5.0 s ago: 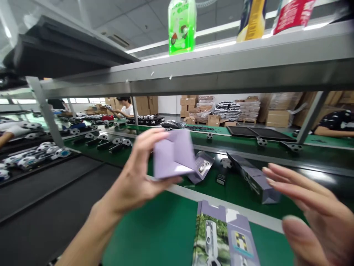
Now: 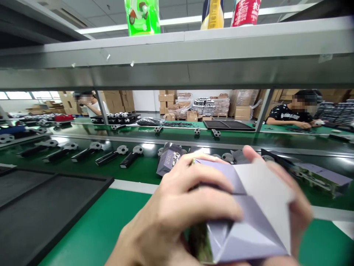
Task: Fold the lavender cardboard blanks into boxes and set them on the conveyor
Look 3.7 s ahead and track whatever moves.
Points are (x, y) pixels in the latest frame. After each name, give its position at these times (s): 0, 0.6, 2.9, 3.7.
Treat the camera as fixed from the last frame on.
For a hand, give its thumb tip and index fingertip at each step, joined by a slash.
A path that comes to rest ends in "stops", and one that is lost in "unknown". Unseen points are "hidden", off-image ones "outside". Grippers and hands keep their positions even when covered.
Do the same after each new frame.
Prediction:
lavender cardboard box: (243, 211) (148, 140) hidden (190, 154)
lavender cardboard box: hidden (206, 239) (173, 176) hidden
lavender cardboard box: hidden hidden (191, 250) (200, 234)
left hand: outside/(239, 216) (148, 161)/(137, 142) (177, 199)/(168, 140) unknown
right hand: (255, 215)/(248, 168) (212, 184)/(206, 173) (241, 207)/(234, 170) (217, 212)/(218, 199)

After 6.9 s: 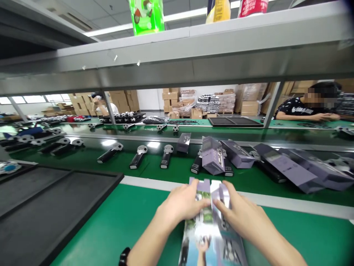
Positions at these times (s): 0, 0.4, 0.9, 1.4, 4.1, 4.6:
lavender cardboard box: (210, 225) (223, 188) (238, 195) (215, 191) hidden (260, 156)
lavender cardboard box: hidden hidden hidden (214, 252) (245, 186) (231, 198)
left hand: (210, 200)/(199, 181) (259, 203)/(196, 139) (263, 239)/(245, 184) (222, 227)/(220, 159) (270, 237)/(247, 185) (251, 262)/(233, 153)
right hand: (219, 194)/(224, 181) (240, 168)/(218, 154) (248, 175)/(226, 160) (237, 230)/(225, 174) (250, 185)/(230, 153) (255, 233)/(226, 187)

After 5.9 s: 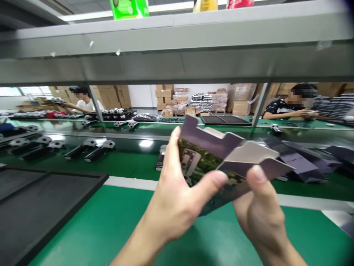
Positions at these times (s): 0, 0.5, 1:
lavender cardboard box: (224, 166) (226, 186) (212, 193)
left hand: (220, 168)/(177, 127) (246, 241)/(222, 187) (225, 265)/(205, 209)

